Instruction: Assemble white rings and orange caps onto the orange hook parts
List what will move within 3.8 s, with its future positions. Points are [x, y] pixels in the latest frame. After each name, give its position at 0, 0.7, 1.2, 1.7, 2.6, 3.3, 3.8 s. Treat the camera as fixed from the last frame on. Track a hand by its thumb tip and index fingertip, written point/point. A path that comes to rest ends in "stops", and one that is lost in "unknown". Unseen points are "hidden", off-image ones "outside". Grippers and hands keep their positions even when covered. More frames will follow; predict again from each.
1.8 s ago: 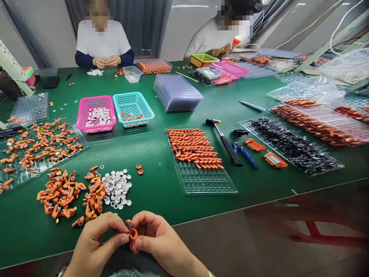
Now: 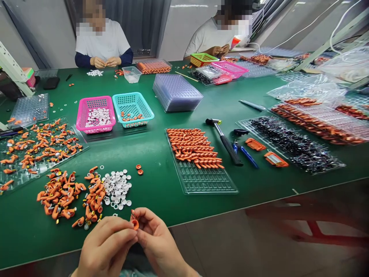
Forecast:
orange hook part: [134, 223] [135, 232] [137, 238] [137, 237] [131, 230] [132, 231] [132, 233]
left hand: [128, 238]/[139, 238] [132, 238]/[134, 242] [132, 236]/[133, 240] [130, 236]/[138, 232] [125, 230]/[134, 226] [131, 233]/[131, 234] [133, 234]/[128, 259]
right hand: [133, 235]/[135, 217] [132, 238]/[137, 228] [132, 239]/[134, 235] [136, 235]/[134, 234] [134, 235]/[130, 231] [136, 237]/[136, 231] [135, 238]/[134, 233]

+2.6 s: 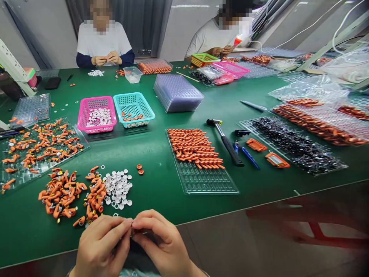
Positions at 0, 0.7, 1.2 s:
left hand: [126, 229]/[135, 225] [131, 232]/[132, 234] [134, 234]/[128, 258]

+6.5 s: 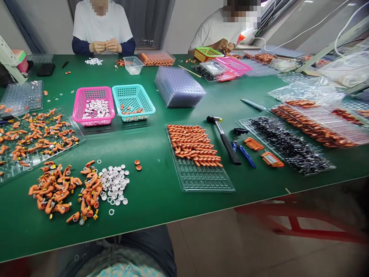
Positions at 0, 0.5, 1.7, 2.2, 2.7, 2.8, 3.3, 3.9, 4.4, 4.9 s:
orange hook part: hidden [137, 244] [137, 238] [195, 158] hidden hidden hidden hidden hidden hidden
orange hook part: hidden hidden hidden hidden hidden hidden hidden [87, 184] [113, 224] [116, 229]

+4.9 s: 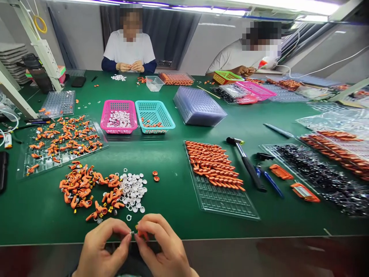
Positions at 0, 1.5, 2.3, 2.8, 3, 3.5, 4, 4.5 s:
orange hook part: [139, 229] [157, 249] [171, 229] [157, 238] [157, 239] [159, 239] [161, 243] [182, 219]
small white ring: [131, 233] [142, 253] [157, 227] [142, 236] [143, 236] [145, 238] [146, 239] [167, 212]
left hand: [127, 235]/[130, 238] [125, 248]/[137, 258] [142, 213]/[146, 217] [143, 240]/[147, 233] [144, 240]/[150, 235] [147, 243]/[146, 231] [141, 239]/[143, 231] [158, 202]/[162, 197]
right hand: [141, 235]/[137, 232] [146, 246]/[150, 256] [160, 225]/[162, 232] [147, 237]/[150, 243] [147, 238]/[150, 244] [146, 239]/[150, 243] [147, 240]/[150, 245] [172, 213]/[172, 221]

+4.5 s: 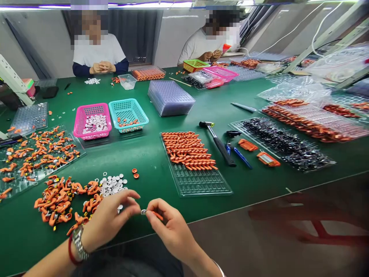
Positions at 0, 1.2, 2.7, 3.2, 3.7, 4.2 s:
orange hook part: [157, 215] [143, 226] [139, 238] [126, 232] [124, 235] [127, 237]
round orange cap: [134, 171] [127, 225] hidden [122, 229] [120, 232] hidden
small white ring: [144, 212] [131, 224] hidden hidden hidden hidden
left hand: [135, 203]/[138, 198] [128, 230]/[134, 223] unknown
right hand: [147, 212]/[149, 220] [134, 224]/[136, 233] [120, 236]/[133, 237] [123, 226]/[124, 231] [123, 232]/[123, 235] [126, 248]/[128, 228]

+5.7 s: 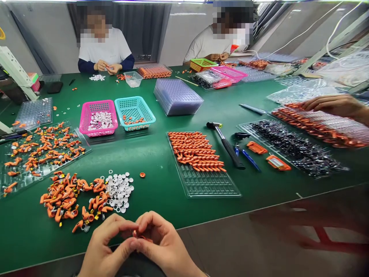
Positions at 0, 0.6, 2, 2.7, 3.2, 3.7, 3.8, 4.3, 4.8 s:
orange hook part: [137, 235] [136, 235] [137, 233] [140, 246] [137, 243] [135, 238] stops
left hand: [137, 238]/[140, 232] [128, 227]/[132, 216] [136, 234]/[133, 239] [132, 238]/[139, 240] [131, 238]/[138, 237] [130, 237]/[137, 238] [131, 237]/[138, 238] [132, 239]/[138, 236] [137, 240]/[136, 256]
right hand: [132, 246]/[141, 235] [134, 247]/[135, 231] [134, 241]/[137, 235] [137, 261]/[137, 240] [139, 246]/[135, 243] [139, 244]/[133, 241] [138, 245]/[134, 241] [137, 241]/[137, 237] [137, 245]/[140, 240]

